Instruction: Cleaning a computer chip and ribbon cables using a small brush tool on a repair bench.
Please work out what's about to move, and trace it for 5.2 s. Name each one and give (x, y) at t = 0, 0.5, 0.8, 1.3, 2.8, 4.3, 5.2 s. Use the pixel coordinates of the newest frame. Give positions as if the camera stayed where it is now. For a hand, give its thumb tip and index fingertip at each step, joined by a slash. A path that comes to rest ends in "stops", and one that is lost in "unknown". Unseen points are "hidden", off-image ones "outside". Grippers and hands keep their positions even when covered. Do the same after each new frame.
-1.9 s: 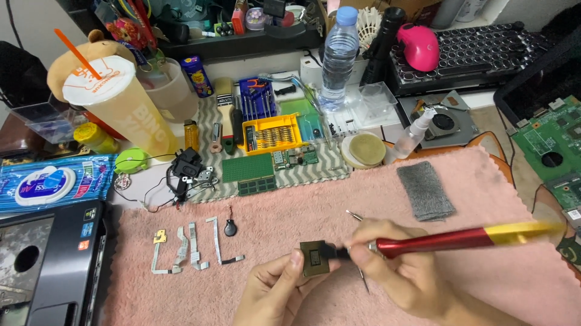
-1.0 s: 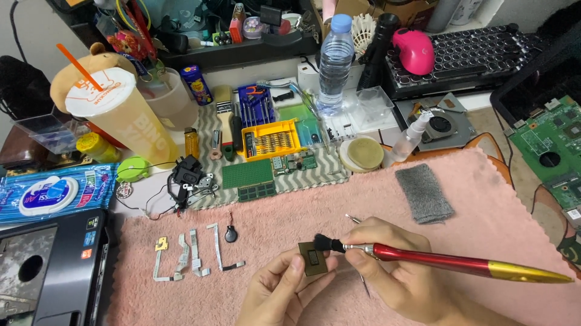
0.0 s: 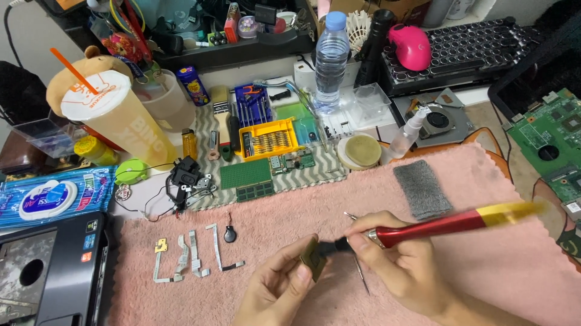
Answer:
square CPU chip: (313, 259) (323, 265) (325, 268) (322, 266) (312, 257) (320, 264) (322, 264)
red and gold handled brush: (430, 228) (424, 217) (427, 219) (422, 221) (425, 227) (438, 235) (440, 228)
left hand: (308, 273)/(314, 240) (318, 278)/(321, 245) (320, 279)/(325, 247) (317, 278)/(322, 247) (308, 272)/(311, 238) (316, 280)/(318, 245) (322, 284)/(319, 244)
right hand: (358, 241)/(348, 235) (357, 241)/(353, 246) (358, 242)/(354, 248) (354, 247)/(349, 251) (355, 252)/(351, 255) (372, 250)/(367, 250) (374, 237)/(364, 237)

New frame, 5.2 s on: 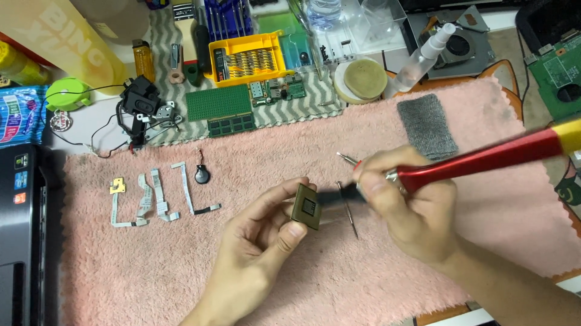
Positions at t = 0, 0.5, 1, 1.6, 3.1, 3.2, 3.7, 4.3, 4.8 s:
square CPU chip: (307, 206) (306, 204) (305, 204) (304, 203) (322, 220) (321, 219) (309, 210) (311, 209) (320, 221)
red and gold handled brush: (456, 168) (453, 171) (458, 172) (460, 186) (467, 204) (466, 206) (442, 225) (452, 205) (458, 211)
left hand: (305, 229)/(304, 184) (304, 226)/(301, 183) (302, 226)/(300, 183) (302, 225)/(298, 182) (317, 240)/(320, 201) (316, 239)/(321, 199) (308, 230)/(307, 189) (311, 233)/(310, 192) (317, 238)/(318, 197)
right hand: (372, 177)/(359, 178) (366, 180)/(359, 174) (363, 185)/(358, 183) (368, 194)/(356, 191) (361, 196)/(360, 189) (362, 194)/(360, 187) (347, 218)/(338, 205) (363, 214)/(353, 209) (371, 212)/(361, 198)

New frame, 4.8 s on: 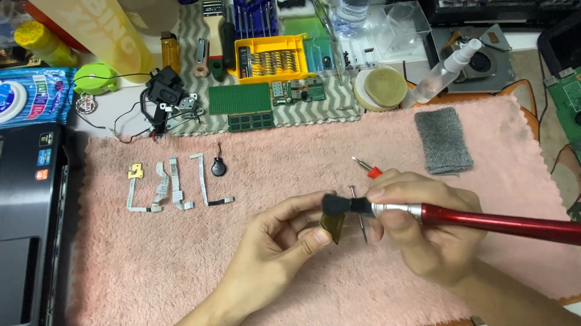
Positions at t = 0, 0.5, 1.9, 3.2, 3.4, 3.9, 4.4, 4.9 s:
square CPU chip: (332, 222) (322, 210) (326, 215) (331, 216) (346, 235) (328, 216) (329, 214) (324, 210)
red and gold handled brush: (477, 220) (469, 211) (468, 201) (472, 190) (477, 199) (473, 201) (477, 219) (470, 190)
left hand: (329, 238)/(331, 198) (320, 228)/(323, 192) (319, 227)/(332, 195) (326, 233)/(335, 196) (338, 250)/(349, 216) (323, 234)/(328, 197) (326, 235)/(328, 196) (321, 229)/(322, 190)
right hand: (388, 215)/(379, 201) (380, 220)/(374, 223) (380, 210)/(374, 213) (389, 194)/(382, 194) (398, 188)/(388, 179) (386, 185)/(380, 179) (397, 229)/(379, 221) (385, 186)/(380, 182)

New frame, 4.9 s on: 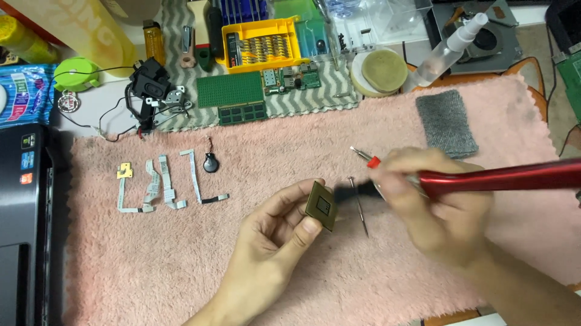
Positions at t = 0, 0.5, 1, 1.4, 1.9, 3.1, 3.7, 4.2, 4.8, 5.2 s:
square CPU chip: (321, 206) (308, 212) (317, 207) (325, 207) (316, 199) (299, 182) (289, 194) (306, 204) (314, 223) (303, 217)
red and gold handled brush: (477, 181) (481, 159) (464, 191) (454, 207) (457, 178) (413, 108) (453, 125) (453, 159) (436, 166) (431, 174)
left hand: (319, 226)/(319, 184) (289, 211)/(328, 186) (301, 213)/(334, 204) (312, 216)/(336, 195) (307, 203)/(327, 186) (283, 183)/(314, 176) (300, 200)/(309, 173) (321, 228)/(329, 184) (333, 246)/(342, 231) (323, 241)/(339, 205)
right hand: (385, 179)/(379, 175) (431, 148)/(418, 157) (415, 185)/(405, 172) (374, 201)/(365, 185) (357, 202)/(352, 205) (405, 116)/(381, 146) (404, 156)/(400, 140) (354, 192)/(360, 167) (357, 205)/(352, 196) (347, 202)/(344, 189)

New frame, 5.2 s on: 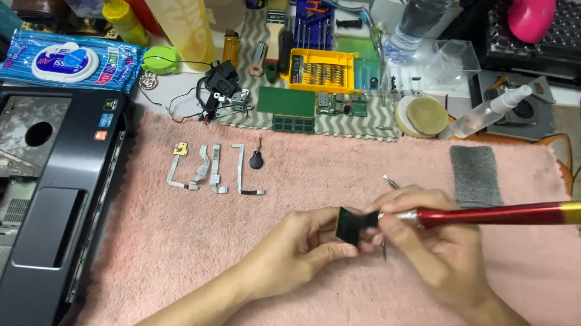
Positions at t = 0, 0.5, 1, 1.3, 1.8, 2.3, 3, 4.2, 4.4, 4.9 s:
square CPU chip: (348, 226) (333, 201) (335, 134) (334, 123) (332, 122) stops
red and gold handled brush: (472, 216) (485, 167) (446, 159) (457, 160) (460, 161) (453, 160) (482, 157) (455, 160) (455, 165) (398, 179)
left hand: (359, 254)/(376, 226) (350, 226)/(348, 192) (325, 153)/(333, 128) (327, 141)/(329, 114) (325, 138)/(327, 106) (325, 137)/(319, 109) (347, 221)/(354, 216) outside (301, 262)/(293, 272) (196, 169)/(189, 173)
right hand: (385, 224)/(386, 212) (439, 180)/(411, 192) (428, 171)/(417, 177) (434, 176)/(422, 179) (436, 179)/(423, 181) (431, 176)/(420, 179) (475, 144)/(445, 153) (440, 165)/(426, 165) (435, 174)/(417, 170) (395, 159)/(365, 180)

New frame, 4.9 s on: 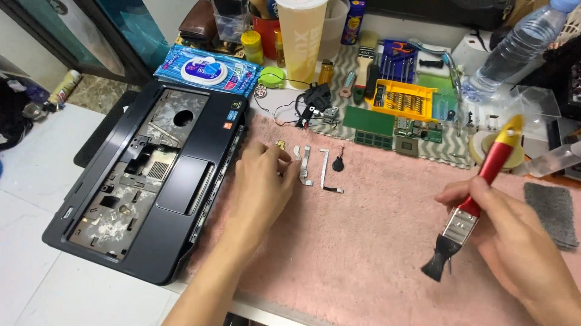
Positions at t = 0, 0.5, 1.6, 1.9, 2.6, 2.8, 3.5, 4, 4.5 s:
red and gold handled brush: (476, 197) (540, 197) (554, 224) (538, 238) (510, 249) (516, 238) (516, 226) (526, 213) (531, 211)
crooked white ribbon cable: (296, 156) (370, 186) (411, 199) (409, 209) (402, 195) (387, 180) (348, 102) (347, 101) (335, 120)
left hand: (296, 162)/(287, 166) (363, 199)/(347, 204) (418, 201)/(414, 180) (415, 200)/(417, 197) (406, 199)/(401, 185) (396, 177)/(384, 161) (357, 107)/(350, 101) (360, 110)/(347, 96) (349, 116)/(338, 108)
right hand: (475, 180)/(441, 195) (538, 195)/(502, 194) (489, 219)/(505, 207) (474, 229)/(497, 217) (451, 234)/(456, 220) (458, 235)/(458, 220) (457, 226)/(458, 213) (461, 218)/(460, 206) (467, 217)/(466, 206)

